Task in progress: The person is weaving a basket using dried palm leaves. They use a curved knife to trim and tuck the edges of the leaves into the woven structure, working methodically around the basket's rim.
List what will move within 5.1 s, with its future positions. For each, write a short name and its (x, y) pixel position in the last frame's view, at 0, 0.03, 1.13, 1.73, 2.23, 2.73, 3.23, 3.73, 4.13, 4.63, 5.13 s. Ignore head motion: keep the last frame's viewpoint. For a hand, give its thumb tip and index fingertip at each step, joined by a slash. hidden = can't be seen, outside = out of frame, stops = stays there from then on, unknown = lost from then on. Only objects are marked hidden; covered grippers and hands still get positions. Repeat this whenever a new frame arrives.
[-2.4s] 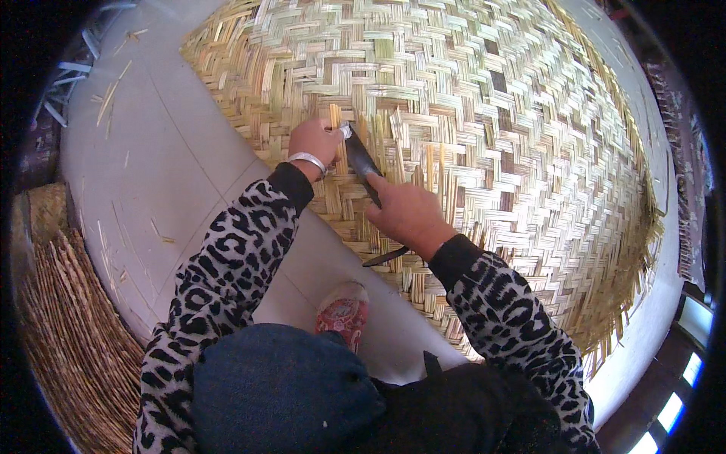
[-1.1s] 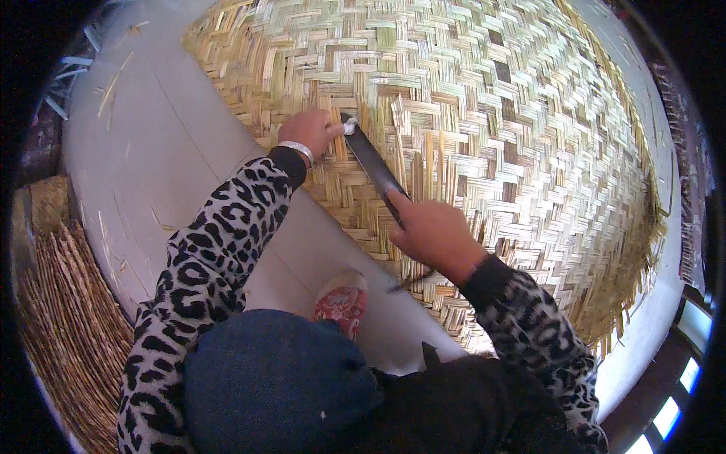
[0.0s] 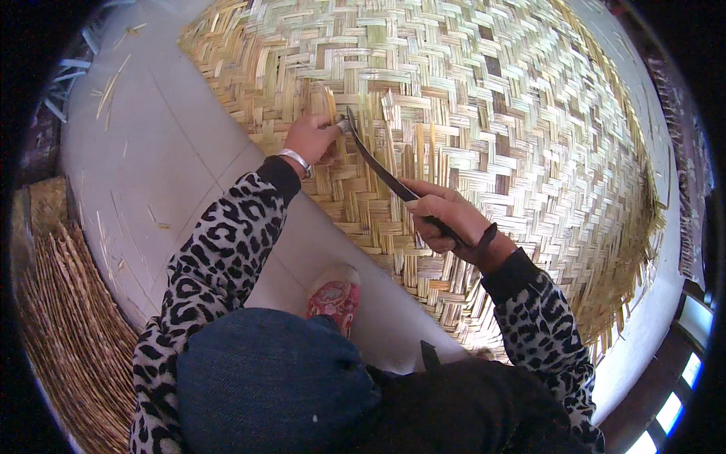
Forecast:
curved dark metal knife: (391, 183) (392, 183) (378, 171) (367, 163) (364, 160) (378, 181) (427, 179) (381, 208) (375, 205) (384, 206) (390, 189)
left hand: (343, 127)/(335, 139) (343, 127)/(333, 139) (341, 118)/(338, 126) (342, 111)/(334, 126) (347, 118)/(335, 132) (343, 128)/(324, 130) (368, 125)/(366, 131) (356, 126)/(344, 139) (359, 143)/(357, 146) (355, 149)/(350, 154) (344, 139)/(350, 144)
right hand: (412, 206)/(395, 190) (413, 206)/(395, 190) (397, 211)/(393, 185) (375, 205)/(381, 185) (370, 202)/(375, 174) (392, 229)/(392, 197) (455, 234)/(438, 196) (418, 259)/(399, 222) (413, 263)/(393, 222) (422, 254)/(401, 222) (410, 230)/(406, 208)

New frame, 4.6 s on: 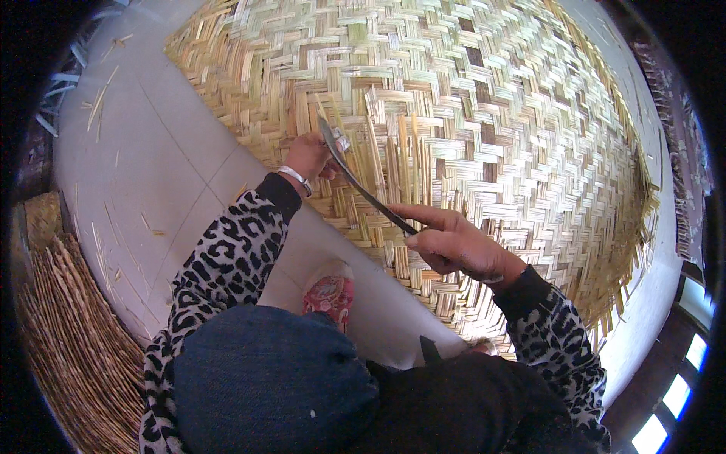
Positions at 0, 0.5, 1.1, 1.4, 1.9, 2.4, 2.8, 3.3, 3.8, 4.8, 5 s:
curved dark metal knife: (370, 199) (377, 182) (365, 166) (364, 164) (366, 164) (369, 164) (370, 168) (445, 195) (434, 201) (419, 216) (415, 213)
left hand: (341, 146)/(336, 151) (329, 136)/(335, 141) (339, 132)/(334, 141) (341, 146)/(333, 155) (335, 127)/(331, 144) (340, 128)/(319, 138) (342, 139)/(319, 144) (342, 133)/(337, 138) (362, 133)/(357, 131) (368, 165)/(366, 172) (368, 162)/(367, 170)
right hand: (410, 243)/(389, 214) (398, 222)/(393, 201) (370, 208)/(373, 178) (371, 207)/(372, 175) (373, 208)/(373, 174) (377, 207)/(376, 174) (384, 213)/(381, 182) (478, 254)/(460, 216) (467, 252)/(448, 218) (439, 260)/(427, 237) (432, 256)/(427, 231)

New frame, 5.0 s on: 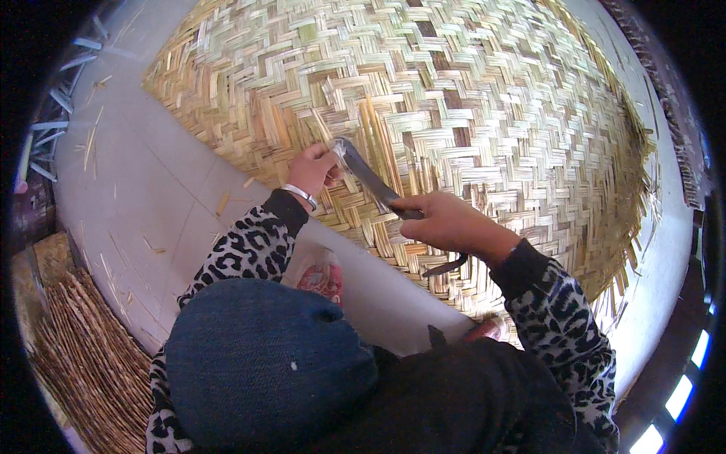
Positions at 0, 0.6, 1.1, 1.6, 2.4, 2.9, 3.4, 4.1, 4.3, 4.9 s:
curved dark metal knife: (380, 188) (371, 179) (430, 201) (397, 204) (379, 183) (401, 203) (413, 243) (410, 205) (409, 205) (396, 203)
left hand: (335, 152)/(335, 159) (346, 146)/(342, 156) (344, 145)/(341, 140) (348, 158)/(347, 167) (353, 152)/(347, 165) (356, 165)/(333, 170) (376, 160)/(376, 162) (364, 169)/(363, 173) (362, 160)/(364, 163) (363, 160)/(359, 167)
right hand: (403, 228)/(398, 205) (384, 219)/(381, 189) (470, 256)/(453, 225) (431, 247)/(417, 228) (391, 221)/(387, 190) (430, 254)/(419, 221) (466, 306)/(444, 267) (434, 248)/(426, 222) (429, 249)/(424, 220) (409, 250)/(407, 218)

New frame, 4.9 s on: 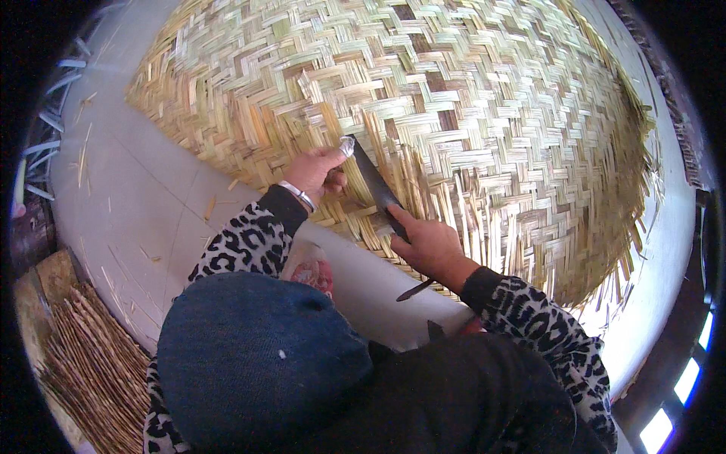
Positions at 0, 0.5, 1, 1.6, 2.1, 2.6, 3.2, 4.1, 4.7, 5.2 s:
curved dark metal knife: (381, 193) (374, 178) (375, 175) (380, 176) (408, 203) (442, 196) (409, 207) (393, 201) (392, 192) (431, 222)
left hand: (344, 151)/(341, 159) (354, 173)/(349, 181) (353, 172)/(348, 181) (355, 153)/(349, 163) (357, 171)/(336, 172) (384, 166)/(383, 168) (363, 170)/(364, 174) (357, 173)/(357, 183) (366, 155)/(361, 166) (355, 150)/(345, 166)
right hand: (397, 241)/(394, 207) (392, 228)/(386, 193) (397, 224)/(390, 188) (401, 223)/(391, 187) (440, 257)/(427, 222) (480, 262)/(461, 221) (447, 260)/(430, 232) (409, 251)/(406, 217) (407, 241)/(402, 210) (456, 277)/(447, 243)

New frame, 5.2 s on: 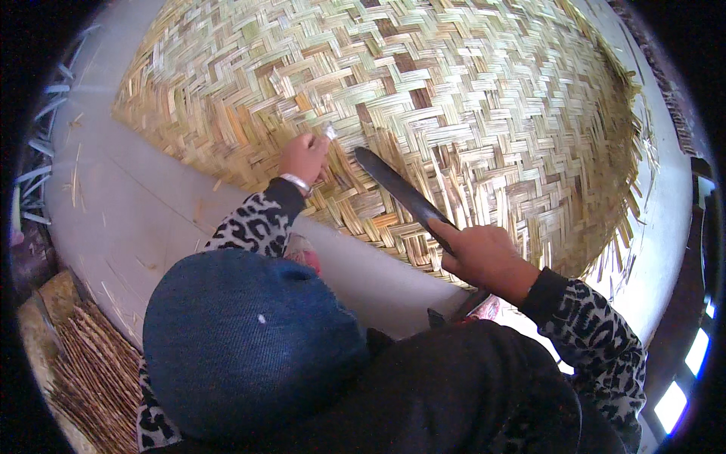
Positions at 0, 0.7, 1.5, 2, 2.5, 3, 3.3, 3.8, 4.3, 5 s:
curved dark metal knife: (413, 201) (377, 177) (425, 190) (399, 209) (402, 202) (391, 188) (416, 204) (410, 207) (399, 191) (427, 230)
left hand: (332, 139)/(323, 156) (348, 157)/(345, 172) (381, 166)/(383, 166) (362, 169)/(363, 179) (352, 163)/(356, 172) (363, 163)/(360, 174) (356, 165)/(343, 164) (358, 177)/(347, 152) (367, 189)/(355, 159) (388, 171)/(385, 176)
right hand: (444, 255)/(431, 222) (400, 223)/(390, 189) (470, 255)/(443, 213) (444, 250)/(421, 225) (428, 245)/(419, 212) (410, 232)/(400, 197) (449, 253)/(436, 220) (442, 254)/(429, 222) (427, 234)/(412, 200) (478, 289)/(451, 251)

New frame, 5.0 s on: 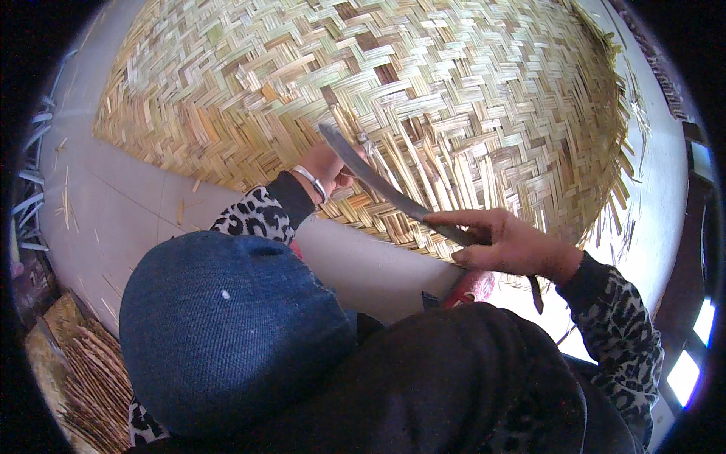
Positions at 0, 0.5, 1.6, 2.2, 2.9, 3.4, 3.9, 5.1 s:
curved dark metal knife: (399, 201) (405, 192) (385, 168) (382, 168) (383, 167) (383, 167) (389, 169) (395, 178)
left hand: (360, 150)/(358, 155) (342, 159)/(340, 165) (351, 151)/(352, 162) (354, 168)/(341, 178) (355, 147)/(357, 155) (357, 153)/(359, 162) (366, 171)/(351, 174) (325, 147)/(324, 137)
right hand: (461, 258)/(429, 221) (445, 235)/(428, 207) (409, 208)/(392, 173) (409, 207)/(392, 174) (409, 206)/(391, 172) (410, 207)/(391, 173) (421, 212)/(401, 177) (439, 221)/(419, 190)

